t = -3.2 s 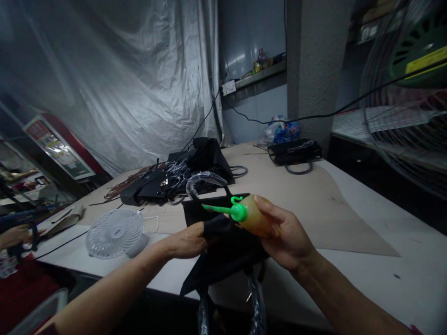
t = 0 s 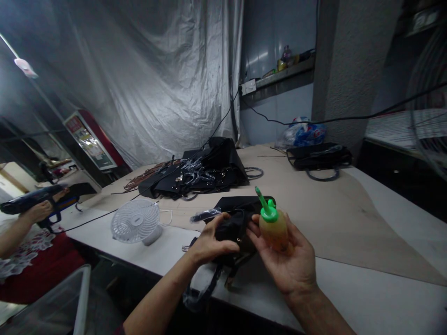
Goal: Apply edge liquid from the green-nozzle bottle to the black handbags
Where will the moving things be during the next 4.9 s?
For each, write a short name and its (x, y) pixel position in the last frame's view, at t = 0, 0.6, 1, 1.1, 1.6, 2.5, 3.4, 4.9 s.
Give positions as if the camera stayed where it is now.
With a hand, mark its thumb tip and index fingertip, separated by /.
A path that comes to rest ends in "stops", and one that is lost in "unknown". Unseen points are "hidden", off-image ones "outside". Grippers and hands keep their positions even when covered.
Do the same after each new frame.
green-nozzle squeeze bottle: (273, 227) (305, 232) (378, 270) (392, 277) outside outside (379, 274) (379, 277)
black handbag with wrapped handles: (230, 231) (223, 223) (220, 207) (223, 208) (233, 226) (263, 277) (266, 288) (267, 292)
left hand: (241, 244)/(232, 221) (215, 217)/(218, 215) (220, 199)/(220, 191) (225, 198)/(223, 189) (236, 209)/(241, 194) (299, 246)/(299, 241) stops
right hand: (281, 212)/(270, 212) (311, 216)/(301, 215) (385, 257)/(359, 240) (396, 268)/(367, 248) outside outside (374, 269)/(379, 269) (381, 275)/(377, 270)

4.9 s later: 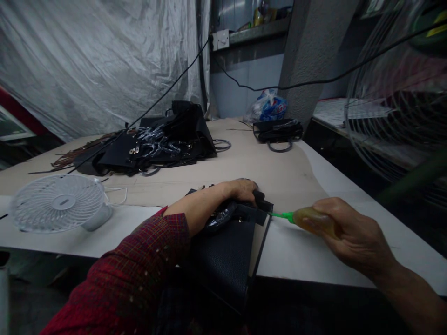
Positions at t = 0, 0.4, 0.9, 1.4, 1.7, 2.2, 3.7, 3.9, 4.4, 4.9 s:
green-nozzle squeeze bottle: (313, 221) (314, 223) (315, 223) (310, 243) (309, 252) (311, 254) (305, 288) (307, 279) (311, 275) (310, 295)
right hand: (315, 220)/(313, 216) (317, 221)/(311, 215) (317, 221)/(312, 214) (311, 237)/(305, 230) (312, 246)/(305, 239) (313, 250)/(307, 242) (310, 282)/(299, 273) (307, 278)/(301, 272) (316, 281)/(309, 271) (313, 290)/(302, 281)

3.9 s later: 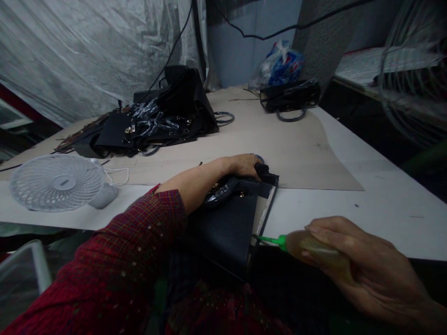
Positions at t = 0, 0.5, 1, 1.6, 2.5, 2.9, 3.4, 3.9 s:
green-nozzle squeeze bottle: (313, 250) (317, 246) (315, 265) (344, 231) (318, 229) (319, 219) stops
black handbag with wrapped handles: (229, 221) (227, 221) (225, 220) (229, 185) (228, 193) (228, 202) (225, 219) (223, 225)
left hand: (257, 183)/(261, 178) (257, 183)/(261, 178) (256, 183)/(260, 177) (249, 148)/(253, 140) (244, 154)/(242, 147) (245, 166)/(243, 157) (238, 185)/(243, 173) (232, 192)/(239, 181)
right hand: (313, 250)/(306, 244) (322, 252)/(316, 242) (318, 259)/(308, 253) (342, 230)/(340, 220) (315, 225)/(306, 220) (318, 218)/(313, 213) (321, 216)/(317, 213) (315, 213)/(315, 211)

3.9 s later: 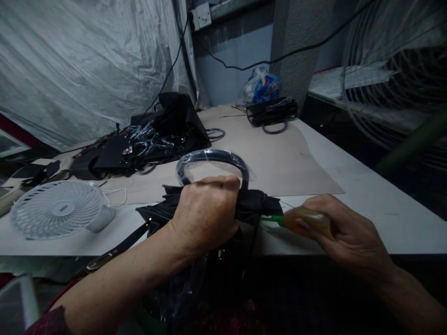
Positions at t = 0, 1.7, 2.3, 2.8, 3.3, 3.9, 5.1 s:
green-nozzle squeeze bottle: (304, 222) (308, 243) (302, 267) (322, 248) (364, 230) (311, 191) (317, 218)
black handbag with wrapped handles: (217, 237) (216, 235) (208, 246) (203, 242) (229, 216) (236, 209) (238, 216)
left hand: (223, 205)/(229, 194) (227, 196)/(230, 185) (214, 213)/(215, 207) (196, 214)/(195, 211) (235, 199)/(230, 202) (247, 204)/(235, 211) (250, 224)/(244, 230)
right hand: (299, 219)/(299, 217) (309, 241)/(304, 228) (303, 257)/(293, 246) (315, 248)/(317, 230) (359, 226)/(366, 212) (308, 189)/(312, 184) (318, 214)/(317, 210)

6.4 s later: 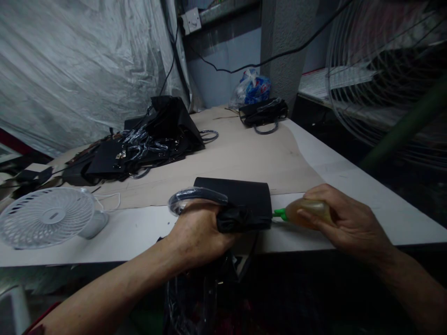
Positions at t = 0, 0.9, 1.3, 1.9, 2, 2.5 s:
green-nozzle squeeze bottle: (305, 214) (313, 218) (309, 225) (308, 220) (310, 221) (313, 218)
left hand: (242, 227)/(238, 228) (233, 234)/(231, 235) (236, 235)/(233, 237) stops
right hand: (302, 211)/(306, 206) (304, 210)/(307, 208) (307, 218)/(309, 218) (303, 219)/(308, 213) (304, 218)/(307, 213) (309, 219)/(312, 210)

